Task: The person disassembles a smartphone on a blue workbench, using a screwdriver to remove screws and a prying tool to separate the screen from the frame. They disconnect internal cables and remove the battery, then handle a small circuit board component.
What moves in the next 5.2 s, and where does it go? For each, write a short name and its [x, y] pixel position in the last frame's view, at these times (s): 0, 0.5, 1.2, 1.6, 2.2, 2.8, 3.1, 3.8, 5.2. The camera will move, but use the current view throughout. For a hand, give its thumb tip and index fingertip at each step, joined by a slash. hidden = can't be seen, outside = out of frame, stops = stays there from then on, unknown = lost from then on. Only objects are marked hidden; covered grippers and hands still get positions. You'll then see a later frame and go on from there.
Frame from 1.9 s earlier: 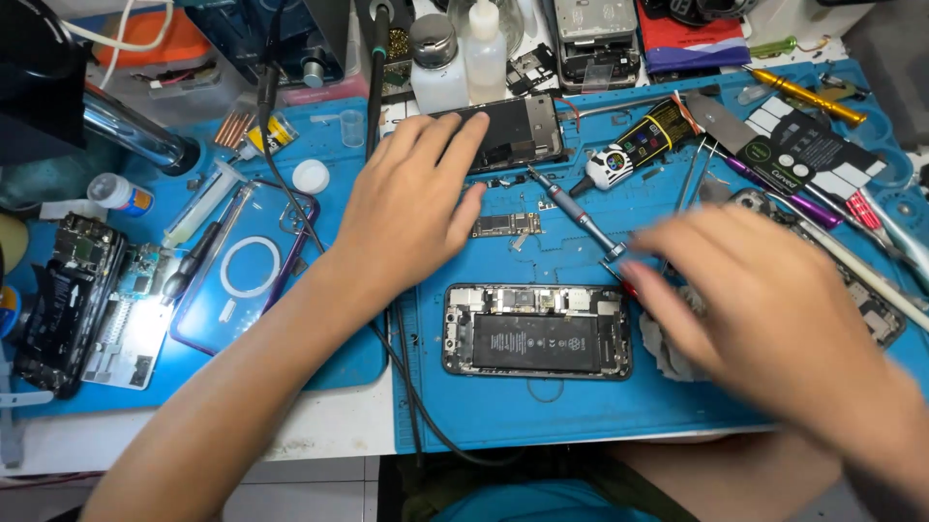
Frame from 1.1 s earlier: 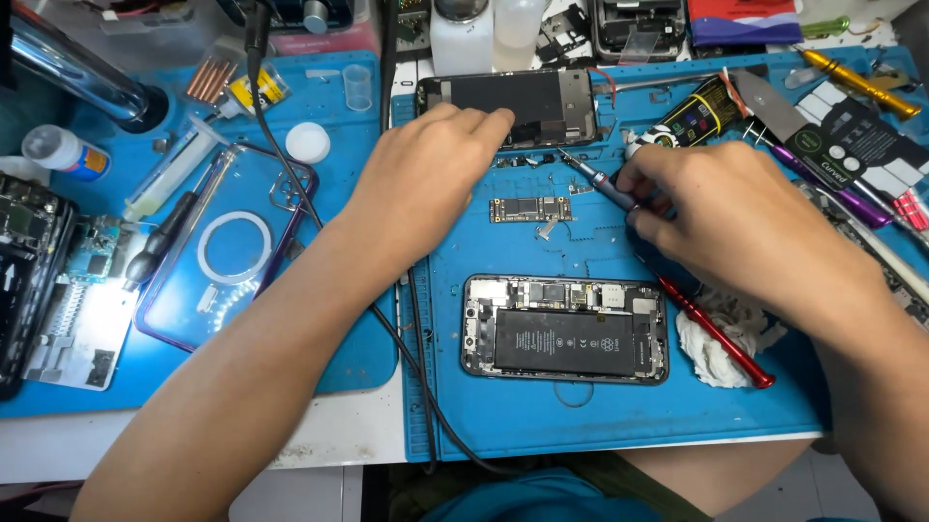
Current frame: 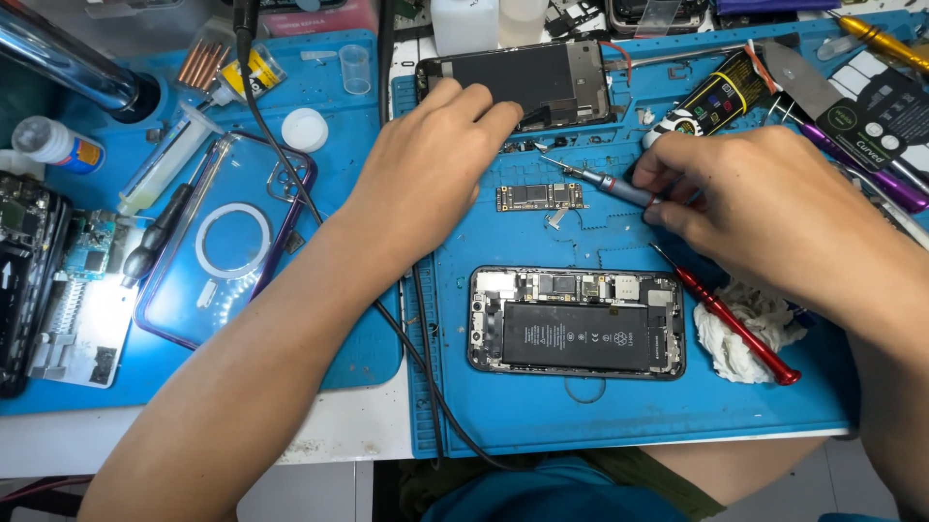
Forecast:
left hand: [441, 158]/[505, 113] [485, 149]/[522, 107] [535, 216]/[526, 179] [529, 213]/[520, 185] [529, 214]/[519, 185] [530, 212]/[521, 182] [530, 212]/[521, 182] [528, 211]/[521, 184] [529, 205]/[523, 179]
right hand: [661, 216]/[643, 191] [660, 217]/[645, 193] [646, 223]/[637, 189] [652, 208]/[637, 185] [646, 209]/[631, 187] [640, 209]/[634, 185] [640, 208]/[636, 184] [685, 150]/[674, 133] [677, 155]/[668, 132]

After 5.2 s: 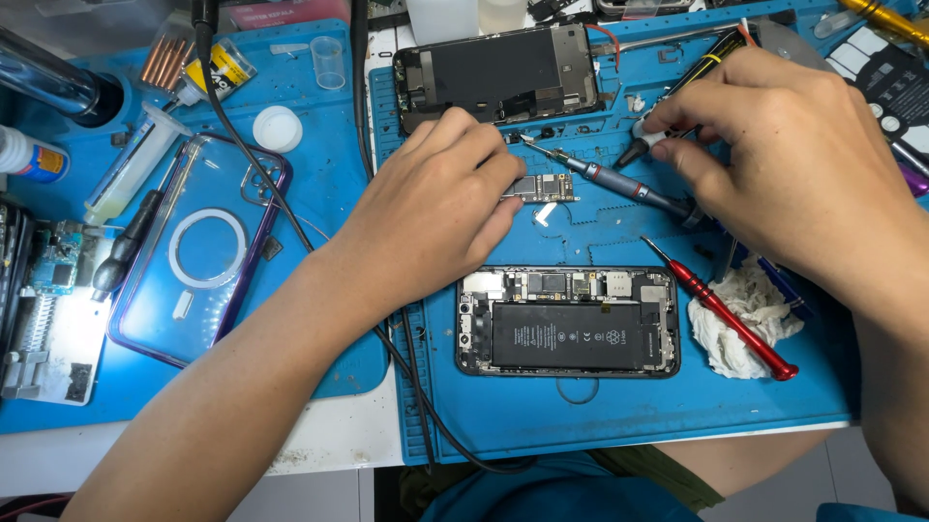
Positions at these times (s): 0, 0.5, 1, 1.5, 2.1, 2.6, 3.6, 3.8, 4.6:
small circuit board: [533, 187] [558, 173] [567, 167] [568, 175] [562, 179] [593, 187] [579, 154] [578, 155] [574, 164]
left hand: [517, 204]/[510, 177] [543, 185]/[541, 161] [544, 169]/[554, 148] [567, 200]/[572, 145] [568, 180]/[598, 170] [591, 199]/[580, 196] [566, 175]/[550, 170] [558, 186]/[540, 174] [519, 140]/[568, 93]
right hand: [670, 148]/[660, 124] [598, 189]/[606, 161] [611, 177]/[608, 140] [619, 180]/[612, 148] [617, 191]/[610, 166] [624, 195]/[609, 168] [632, 158]/[629, 129] [629, 161]/[629, 130] [620, 168]/[617, 140]

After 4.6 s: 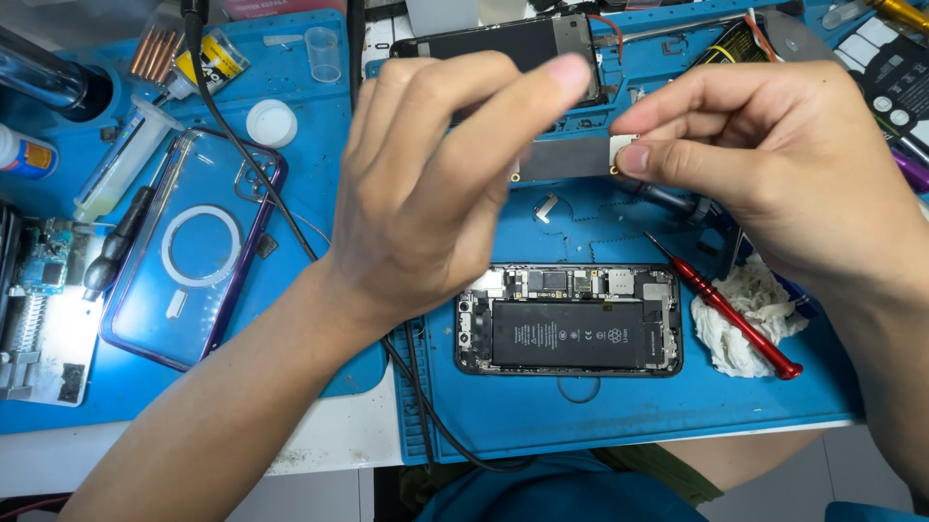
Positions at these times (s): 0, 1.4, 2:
small circuit board: [572, 158] [553, 163] [565, 176]
left hand: [514, 133]/[565, 83] [560, 177]/[547, 137] [547, 171]/[555, 146]
right hand: [619, 162]/[616, 133] [597, 189]/[600, 124] [594, 173]/[595, 166]

